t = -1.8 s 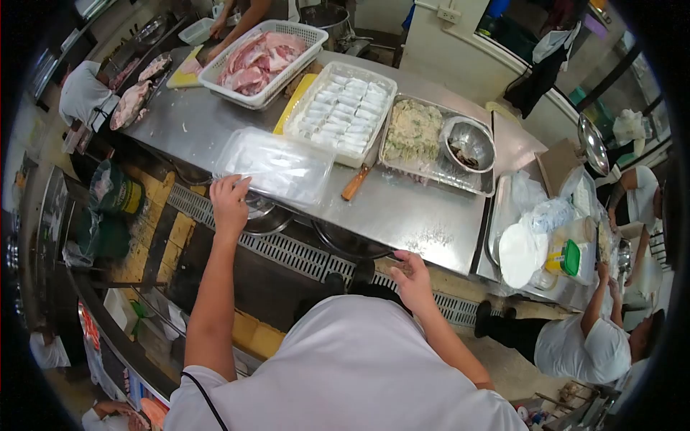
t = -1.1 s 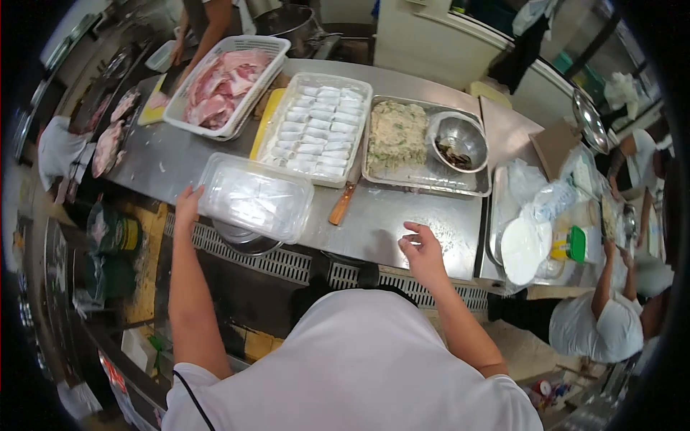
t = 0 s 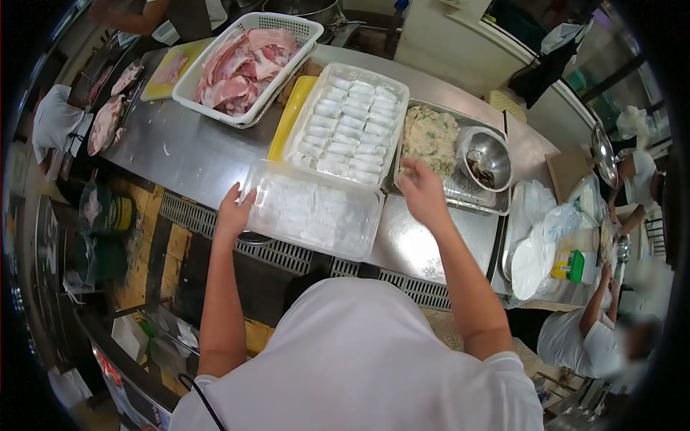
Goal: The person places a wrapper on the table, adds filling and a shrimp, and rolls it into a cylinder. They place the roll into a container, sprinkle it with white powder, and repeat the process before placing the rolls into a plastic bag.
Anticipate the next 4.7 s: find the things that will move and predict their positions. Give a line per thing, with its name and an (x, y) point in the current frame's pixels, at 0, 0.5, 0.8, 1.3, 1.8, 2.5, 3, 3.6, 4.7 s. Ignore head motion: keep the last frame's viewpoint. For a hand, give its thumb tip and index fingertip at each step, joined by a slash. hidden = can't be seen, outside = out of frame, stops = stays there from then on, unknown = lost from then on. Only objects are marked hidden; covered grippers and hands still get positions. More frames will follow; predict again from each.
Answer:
left hand: (254, 192)/(240, 185) (256, 239)/(241, 225) (286, 243)/(271, 227) (295, 240)/(285, 221) (295, 235)/(285, 218) (296, 215)/(288, 198) (295, 213)/(288, 199) (293, 213)/(286, 200) (229, 212)/(223, 203)
right hand: (399, 178)/(403, 162) (369, 164)/(369, 160) (369, 159)/(367, 152) (380, 151)/(378, 145) (372, 153)/(374, 144) (352, 169)/(363, 164) (355, 172)/(364, 165) (364, 173)/(365, 168) (274, 164)/(271, 156)

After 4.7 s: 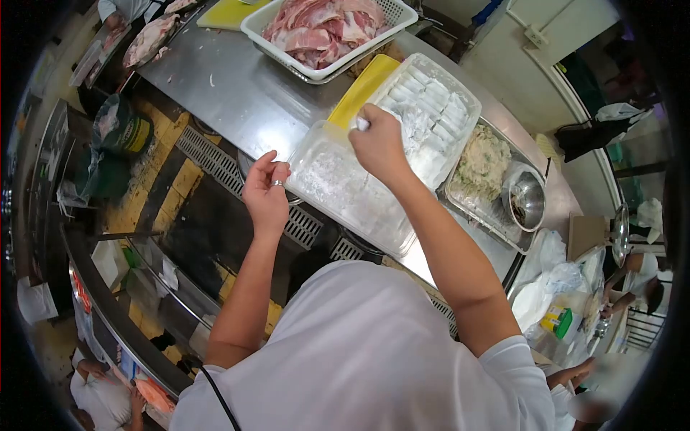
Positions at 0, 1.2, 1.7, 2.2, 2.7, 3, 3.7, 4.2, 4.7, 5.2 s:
bunch of powdered white rolls: hidden hidden hidden hidden hidden hidden (420, 144) (405, 150) (415, 152) (404, 156)
left hand: (281, 167)/(276, 154) (296, 181)/(290, 165) (291, 191)/(284, 177) (299, 193)/(291, 178) (294, 213)/(285, 197) (313, 215)/(307, 199) (297, 202)/(290, 187) (299, 187)/(293, 173) (301, 185)/(297, 171) (302, 189)/(301, 176)
right hand: (353, 133)/(352, 123) (402, 136)/(399, 122) (384, 190)/(380, 180) (337, 153)/(329, 144) (412, 149)/(406, 129) (410, 165)/(416, 163) (424, 152)/(424, 134) (399, 158)/(409, 159) (425, 156)/(423, 140) (400, 160)/(412, 164)

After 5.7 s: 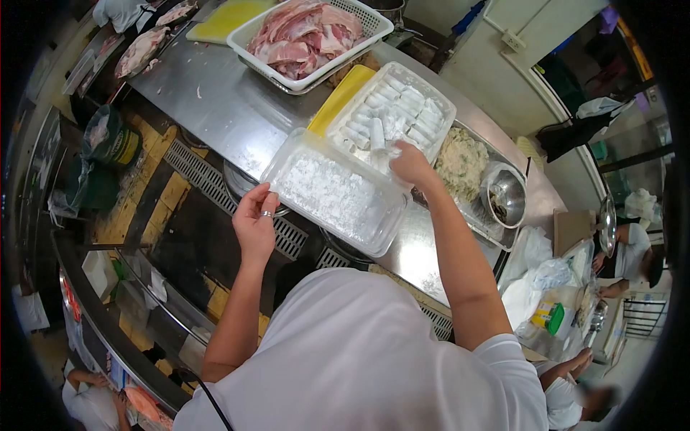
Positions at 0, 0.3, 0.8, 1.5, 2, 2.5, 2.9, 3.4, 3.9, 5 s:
bunch of powdered white rolls: (388, 156) (387, 161) (302, 167) (287, 185) stops
left hand: (272, 195)/(269, 185) (270, 199)/(268, 187) (254, 201)/(251, 193) (271, 198)/(260, 184) (257, 197)/(248, 185) (263, 199)/(254, 184) (266, 198)/(258, 182) (273, 199)/(267, 184) (282, 197)/(278, 185) (274, 199)/(271, 187)
right hand: (393, 161)/(394, 147) (396, 170)/(393, 153) (307, 178)/(299, 162) (304, 199)/(283, 176) (362, 128)/(360, 114) (380, 151)/(381, 143) (392, 157)/(391, 147) (382, 164)/(386, 156) (387, 167)/(390, 153) (404, 159)/(405, 158)

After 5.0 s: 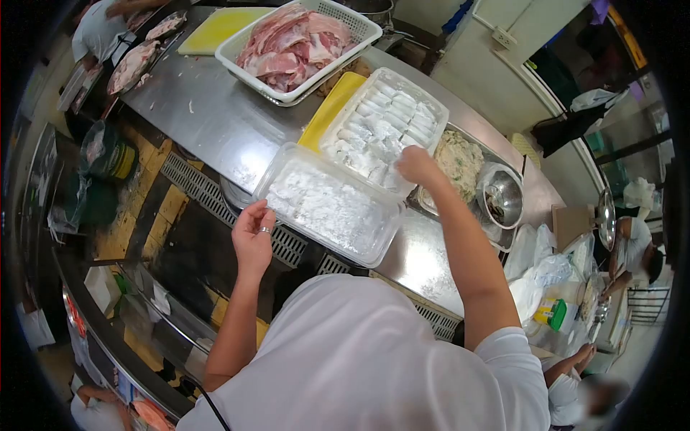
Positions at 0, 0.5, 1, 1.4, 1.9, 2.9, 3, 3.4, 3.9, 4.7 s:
bunch of powdered white rolls: hidden (386, 163) (365, 150) (295, 175) stops
powdered white roll: hidden hidden hidden hidden hidden (375, 171) (374, 167) (371, 146) (297, 160) (302, 162)
left hand: (269, 214)/(266, 203) (271, 212)/(267, 201) (260, 209)/(257, 199) (250, 210)/(246, 202) (251, 206)/(248, 197) (249, 190)/(246, 180) (250, 189)/(246, 179) (247, 196)/(244, 187) (246, 185)/(245, 175) (250, 174)/(250, 164)
right hand: (398, 167)/(399, 165) (379, 161)/(389, 155) (371, 154)/(368, 142) (310, 191)/(301, 180) (343, 145)/(348, 136) (372, 175)/(378, 163) (369, 168)/(376, 158) (365, 154)/(371, 144) (303, 180)/(297, 167) (322, 182)/(326, 174)

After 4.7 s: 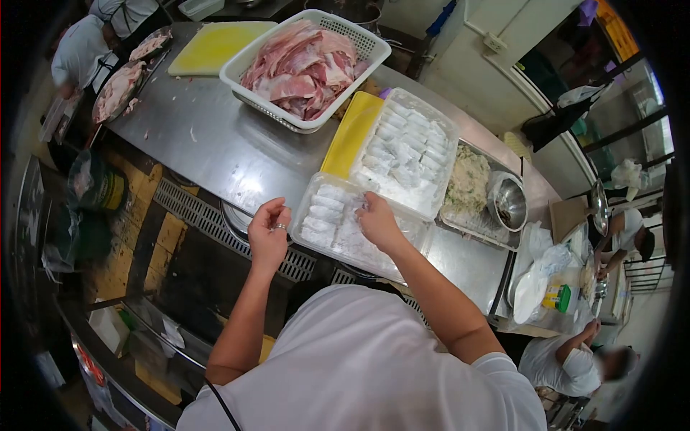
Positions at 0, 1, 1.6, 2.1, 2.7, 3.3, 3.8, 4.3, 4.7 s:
bunch of powdered white rolls: hidden (415, 166) (404, 183) (395, 192) (414, 186) (407, 182) (433, 178) (369, 215) (359, 212)
left hand: (286, 212)/(283, 201) (293, 224)/(287, 213) (302, 231)/(296, 220) (311, 227)/(305, 216) (305, 229)/(300, 218) (302, 231)/(298, 220) (303, 216)/(299, 204) (304, 203)/(303, 192) (299, 206)/(297, 195)
right hand: (358, 213)/(357, 203) (419, 170)/(425, 163) (412, 189)/(406, 176) (398, 193)/(407, 187) (420, 195)/(422, 183) (412, 190)/(413, 171) (433, 187)/(434, 174) (379, 234)/(395, 214) (367, 231)/(377, 212)

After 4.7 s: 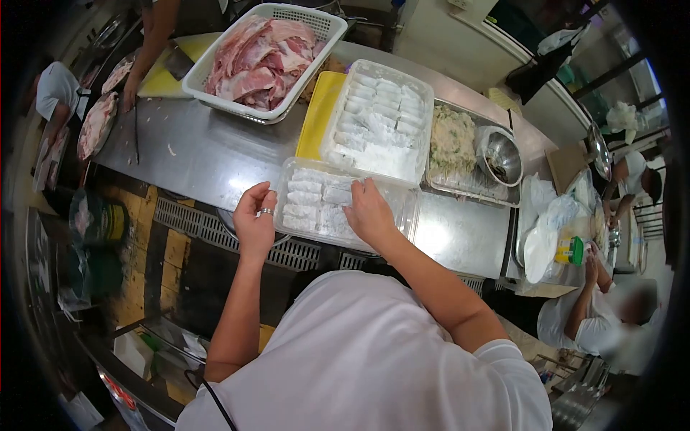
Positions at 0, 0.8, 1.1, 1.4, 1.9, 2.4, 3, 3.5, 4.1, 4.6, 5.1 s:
bunch of powdered white rolls: hidden (356, 152) (347, 152) (355, 152) (390, 153) (389, 164) (381, 158) (392, 157) (332, 227) stops
left hand: (271, 195)/(268, 185) (287, 220)/(281, 211) (285, 235)/(279, 226) (283, 235)/(278, 226) (279, 225)/(273, 216) (273, 229)/(267, 220) (271, 238)/(264, 230) (276, 233)/(271, 225) stops
right hand: (348, 208)/(354, 187) (360, 157)/(362, 150) (351, 156)/(349, 142) (366, 155)/(358, 142) (396, 157)/(384, 148) (390, 168)/(387, 157) (385, 160)/(381, 143) (394, 163)/(389, 147) (354, 228)/(340, 221) (358, 231)/(342, 214) (364, 148)/(363, 132)

